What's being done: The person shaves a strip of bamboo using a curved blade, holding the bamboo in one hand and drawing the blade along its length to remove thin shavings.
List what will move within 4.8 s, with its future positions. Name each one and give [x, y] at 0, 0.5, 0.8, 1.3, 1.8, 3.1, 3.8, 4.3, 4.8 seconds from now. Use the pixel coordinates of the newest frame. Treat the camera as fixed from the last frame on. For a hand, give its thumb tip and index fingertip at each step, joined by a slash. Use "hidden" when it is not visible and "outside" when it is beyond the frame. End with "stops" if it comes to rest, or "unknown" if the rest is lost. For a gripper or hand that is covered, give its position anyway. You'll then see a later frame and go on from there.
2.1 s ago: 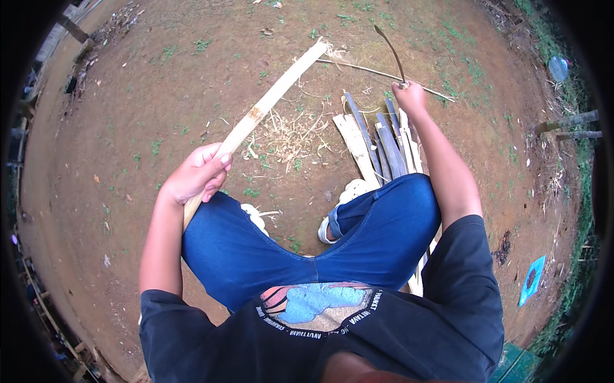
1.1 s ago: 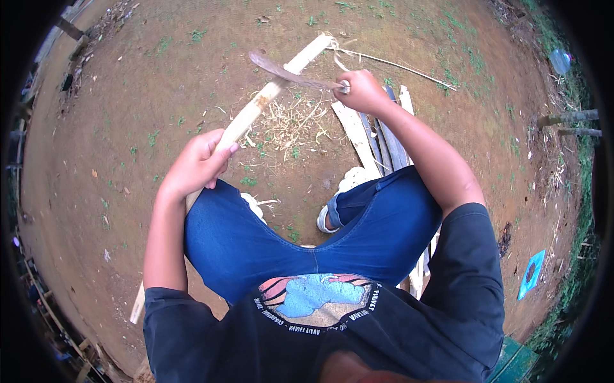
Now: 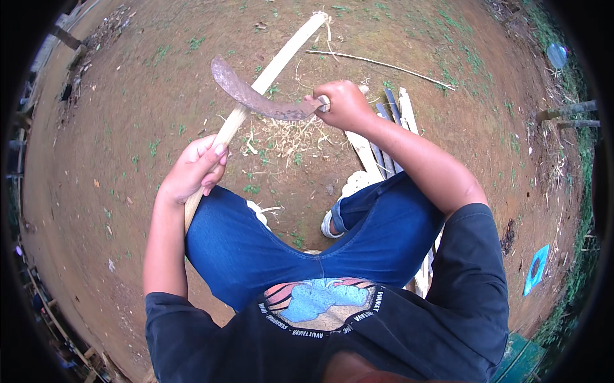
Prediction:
long pale bamboo strip: [231, 126] [246, 120] [244, 121] [245, 125] [233, 123] [208, 173] [220, 161] [234, 169] [220, 182]
curved sickle with wooden handle: [280, 110] [314, 73] [317, 62] [314, 86] [373, 76] [302, 79] [350, 88] [282, 115] [266, 160]
left hand: [223, 145]/[221, 161] [229, 143]/[224, 159] [231, 149]/[227, 162] [227, 152]/[222, 166] [221, 151]/[217, 165] [205, 188]/[191, 201] [225, 179]/[209, 192] [201, 284]/[172, 262] [185, 278]/[180, 278]
right hand: [311, 103]/[318, 103] [341, 67]/[347, 70] [347, 65]/[346, 61] [343, 85]/[346, 83] [358, 76]/[366, 82] [337, 90]/[338, 90] [334, 90]/[345, 94] [312, 121]/[323, 113] [308, 137]/[314, 131]

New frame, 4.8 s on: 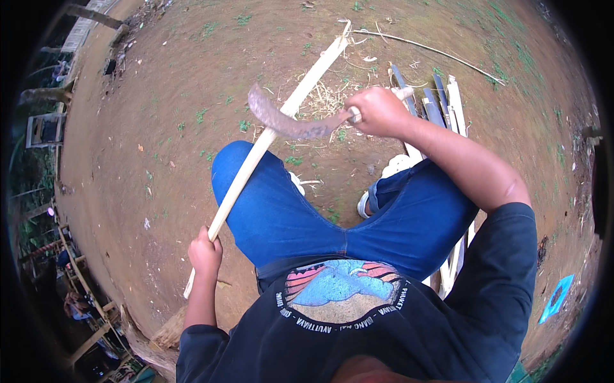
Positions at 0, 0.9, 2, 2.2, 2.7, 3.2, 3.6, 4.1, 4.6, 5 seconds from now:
long pale bamboo strip: [261, 148] [257, 143] [247, 144] [250, 143] [250, 140] [254, 140] [243, 145] [239, 149] [244, 148] [246, 148]
curved sickle with wooden handle: [306, 129] [339, 76] [373, 42] [379, 87] [313, 101] [326, 69] [304, 84] [329, 53] [302, 81] [305, 79]
right hand: [349, 110]/[356, 106] [369, 95]/[371, 94] [386, 73]/[388, 75] [376, 86]/[388, 90] [358, 96]/[359, 91] [359, 77]/[362, 75] [348, 82]/[347, 83] [356, 68]/[361, 63] [346, 82]/[348, 81] [342, 81]/[350, 81]

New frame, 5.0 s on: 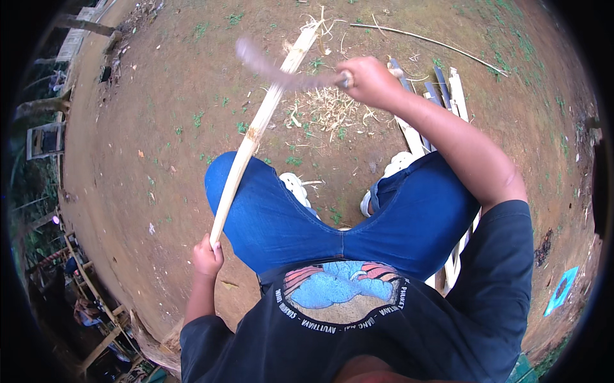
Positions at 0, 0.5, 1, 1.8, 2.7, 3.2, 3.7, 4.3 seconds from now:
long pale bamboo strip: [244, 154] [241, 156] [254, 155] [199, 157] [208, 66] [207, 77] stops
curved sickle with wooden handle: [297, 82] [319, 66] [302, 105] [312, 80] [328, 97] [298, 110] [315, 103] [313, 112]
left hand: [219, 241]/[212, 245] [219, 242]/[213, 245] [210, 242]/[202, 241] [156, 206]/[150, 192] [178, 42]/[200, 60] [148, 85]/[180, 70] [130, 94]/[166, 74] [118, 96]/[157, 70]
right hand: [336, 82]/[345, 82] [347, 74]/[359, 69] [337, 103]/[348, 93] [326, 115]/[339, 107] [313, 132]/[319, 132] [299, 134]/[313, 141] [310, 134]/[317, 138] [312, 137]/[318, 140]

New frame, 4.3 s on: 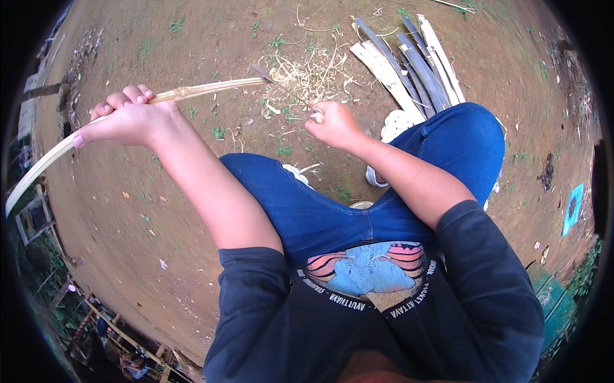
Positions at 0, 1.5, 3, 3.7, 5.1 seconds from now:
long pale bamboo strip: [161, 97] [152, 104] [135, 119] [128, 126] [123, 127]
curved sickle with wooden handle: [295, 96] [266, 108] [295, 97] [294, 87] [319, 105]
left hand: [73, 161]/[104, 112] [62, 165]/[95, 126] [62, 198]/[83, 151] [60, 206]/[78, 159] [54, 224]/[73, 164]
right hand: [302, 124]/[308, 124] [291, 139]/[295, 135] [301, 125]/[306, 125] [296, 118]/[306, 122] [315, 125]/[320, 125]

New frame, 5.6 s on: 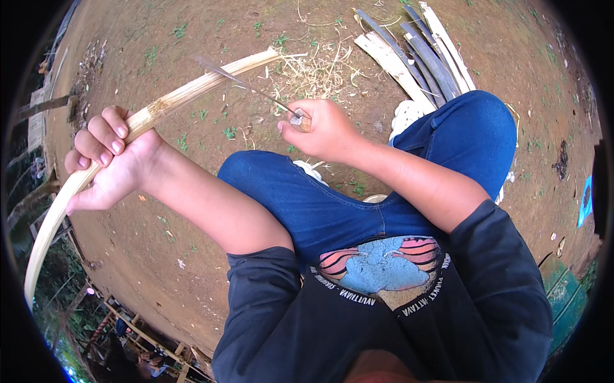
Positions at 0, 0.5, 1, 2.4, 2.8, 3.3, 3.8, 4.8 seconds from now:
long pale bamboo strip: [139, 122] [129, 133] [159, 101] [150, 112] [161, 100] [151, 115] [130, 135] [155, 111]
curved sickle with wooden handle: [264, 95] [309, 81] [234, 103] [282, 102] [248, 106] [298, 96] [314, 76] [259, 110]
left hand: [67, 220]/[87, 167] [71, 230]/[86, 186] [65, 209]/[96, 149] [58, 209]/[90, 143] [60, 197]/[97, 129] [58, 211]/[90, 142] [65, 240]/[80, 180] [62, 209]/[92, 139]
right hand: [284, 127]/[296, 128] [309, 113]/[318, 119] [268, 132]/[280, 129] [293, 131]/[299, 126] [275, 143]/[281, 139] [302, 125]/[307, 126] [316, 112]/[322, 115] [285, 138]/[289, 136]

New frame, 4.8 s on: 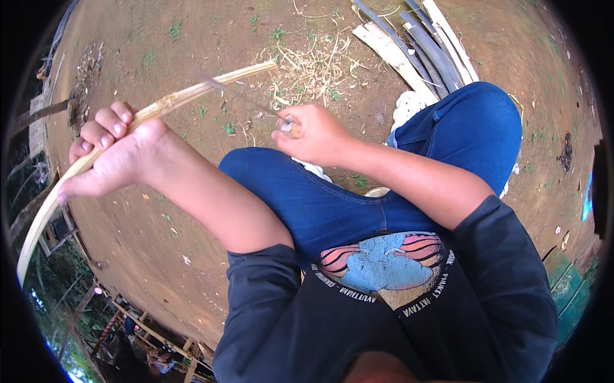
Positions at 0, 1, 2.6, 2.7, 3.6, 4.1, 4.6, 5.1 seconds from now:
long pale bamboo strip: [149, 112] [152, 105] [145, 108] [147, 106] [138, 135] [133, 141] [135, 140] [139, 137]
curved sickle with wooden handle: [255, 104] [269, 94] [290, 89] [278, 95] [290, 43] [306, 48] [285, 55] [309, 53]
left hand: [63, 214]/[87, 144] [61, 200]/[89, 142] [60, 197]/[85, 141] [61, 197]/[86, 141] [53, 199]/[79, 166] [54, 207]/[79, 172] [56, 211]/[79, 176] [46, 217]/[77, 173]
right hand: [283, 132]/[287, 130] [279, 127]/[290, 126] [300, 123]/[306, 125] [295, 127]/[301, 129] [291, 98]/[284, 94] [302, 85]/[301, 74] [286, 100]/[296, 101] [313, 88]/[316, 88]

